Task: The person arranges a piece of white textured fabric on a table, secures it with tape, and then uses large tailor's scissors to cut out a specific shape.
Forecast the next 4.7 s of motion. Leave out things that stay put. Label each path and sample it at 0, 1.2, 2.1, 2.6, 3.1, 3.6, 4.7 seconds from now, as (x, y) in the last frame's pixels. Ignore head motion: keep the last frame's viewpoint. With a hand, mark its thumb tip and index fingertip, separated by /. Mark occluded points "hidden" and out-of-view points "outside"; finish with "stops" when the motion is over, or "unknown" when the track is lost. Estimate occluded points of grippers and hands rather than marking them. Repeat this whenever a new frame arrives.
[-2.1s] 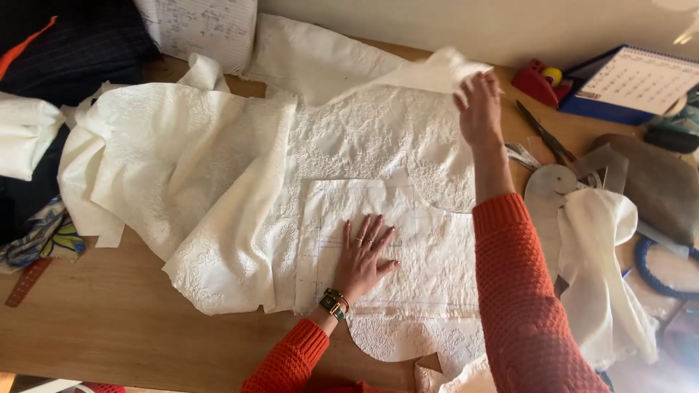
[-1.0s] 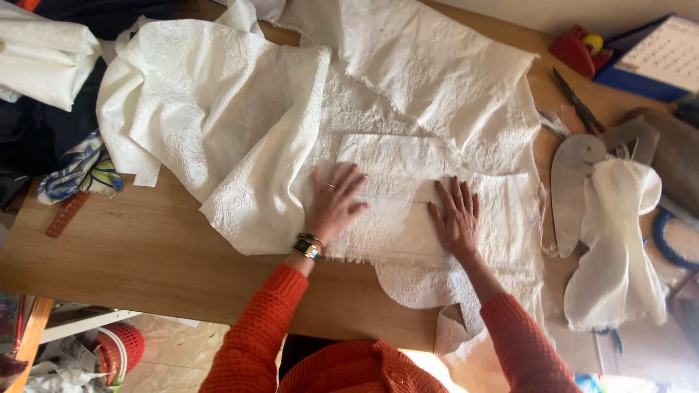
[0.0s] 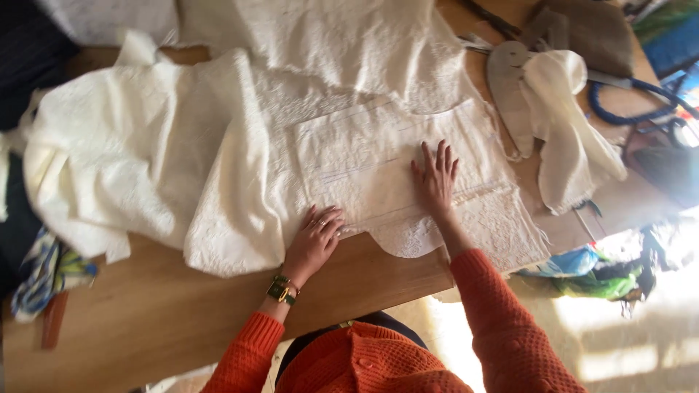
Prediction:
white fabric pattern piece with blue lines: (399, 169) (409, 165) (410, 164) (409, 162) (407, 164) (405, 160) (409, 156)
right hand: (413, 161)/(424, 142) (501, 193)/(503, 195) (487, 155)/(496, 138) (490, 171)/(499, 158) (430, 198)/(432, 174) (401, 224)/(400, 200) (417, 196)/(415, 173)

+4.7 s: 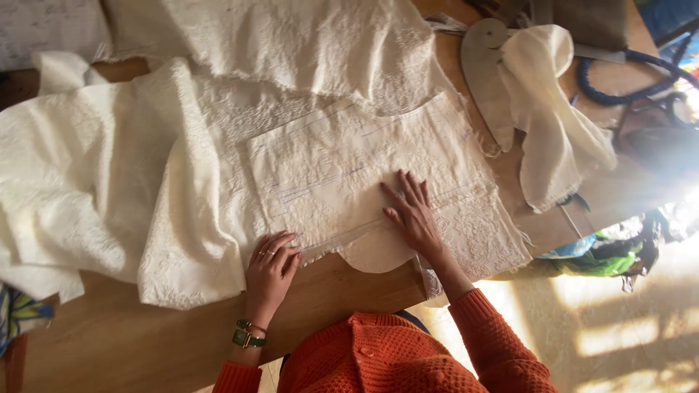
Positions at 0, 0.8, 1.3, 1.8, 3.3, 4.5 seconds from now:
left hand: (302, 254)/(297, 252) (299, 255)/(295, 242) (299, 253)/(294, 245) (294, 251)/(291, 232) (301, 257)/(276, 227) (291, 249)/(282, 234)
right hand: (382, 209)/(381, 182) (428, 159)/(440, 135) (426, 135)/(433, 108) (419, 133)/(427, 106) (401, 135)/(415, 108) (400, 144)/(409, 125)

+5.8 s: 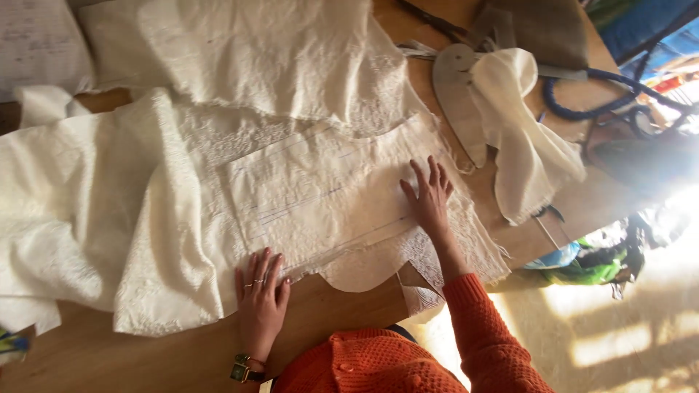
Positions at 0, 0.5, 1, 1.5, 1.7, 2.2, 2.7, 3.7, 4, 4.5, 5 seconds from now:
red tape dispenser: hidden hidden hidden hidden hidden hidden hidden outside outside outside (403, 59)
left hand: (288, 281)/(281, 255) (292, 283)/(290, 264) (317, 292)/(309, 275) outside outside (48, 370)/(30, 367) (310, 297)/(299, 267) (325, 280)/(306, 251) stops
right hand: (402, 183)/(411, 161) (445, 226)/(455, 207) (359, 265)/(355, 243) (307, 277)/(293, 267) (294, 280)/(279, 269) (298, 282)/(290, 269) (353, 276)/(352, 260) (425, 12)/outside outside outside (411, 76)/(408, 40)

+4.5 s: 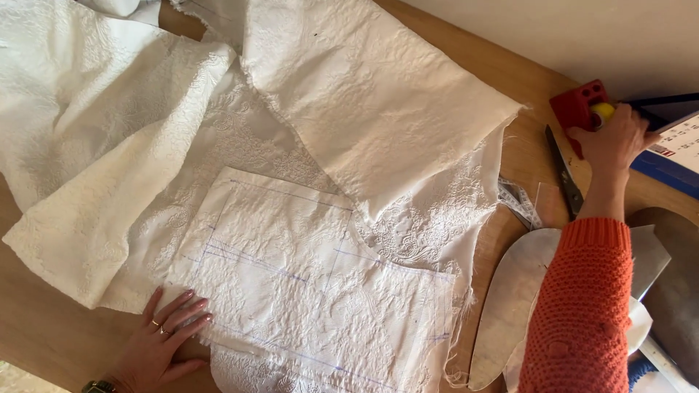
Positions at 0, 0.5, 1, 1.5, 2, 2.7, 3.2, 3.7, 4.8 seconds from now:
large white textured fabric: (235, 122) (235, 122) (235, 122) (235, 122) (254, 119) (177, 125) (175, 129) (172, 132) (192, 218)
red tape dispenser: (584, 112) (485, 219) (315, 289) (312, 298) (319, 300) stops
left hand: (208, 360)/(210, 317) (211, 364)/(214, 320) (212, 367)/(211, 323) (178, 361)/(181, 328) outside outside unknown
right hand: (569, 133)/(613, 117) (475, 247)/(506, 209) (313, 320)/(318, 283) (287, 328)/(305, 285) (249, 369)/(264, 343) (249, 351)/(258, 326) (251, 346)/(257, 324) (242, 349)/(249, 327) outside

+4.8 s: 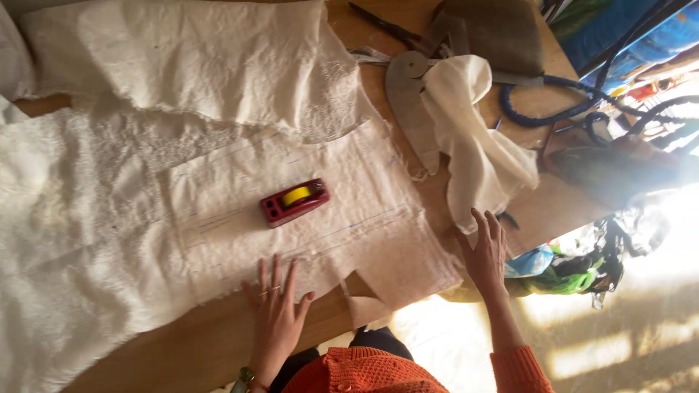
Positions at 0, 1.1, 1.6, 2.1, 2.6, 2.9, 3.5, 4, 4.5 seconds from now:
small white fabric scrap: (477, 142) (495, 111) (489, 136) (478, 127) stops
large black tailor's scissors: (506, 219) (506, 219) (506, 219) (506, 219) (506, 219) (511, 197) (567, 152) (564, 165) (517, 163)
left hand: (313, 294)/(295, 258) (417, 208)/(398, 182) (420, 211)/(400, 187) (433, 249)/(413, 221) (429, 251)/(410, 222) (429, 247)/(412, 220) (444, 229)/(419, 210) (422, 220)/(420, 215) (422, 216)/(420, 210)
right hand: (459, 233)/(473, 210) (562, 77)/(586, 65) (505, 220)/(525, 201) (471, 214)/(474, 194) (493, 207)/(499, 182) (495, 207)/(511, 176) (563, 160)/(547, 165) (535, 163)/(497, 190) (495, 173)/(495, 186)

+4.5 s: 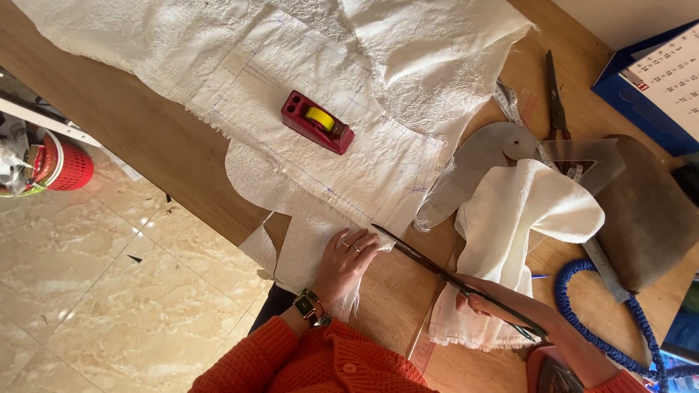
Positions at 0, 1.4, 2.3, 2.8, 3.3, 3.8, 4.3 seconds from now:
large black tailor's scissors: (464, 286) (439, 267) (417, 253) (398, 238) (374, 221) (362, 216) (343, 206)
left hand: (375, 250)/(377, 243) (377, 251)/(380, 248) (377, 251)/(380, 249) (376, 251)/(381, 251) (377, 251)/(377, 249) (376, 246)/(374, 239) (266, 171)/(264, 152)
right hand: (465, 295)/(455, 306) (446, 278)/(424, 267) (418, 259)/(416, 267) (406, 242)/(397, 249) (380, 228)/(390, 243) (366, 220)/(374, 240) (353, 210)/(356, 216)

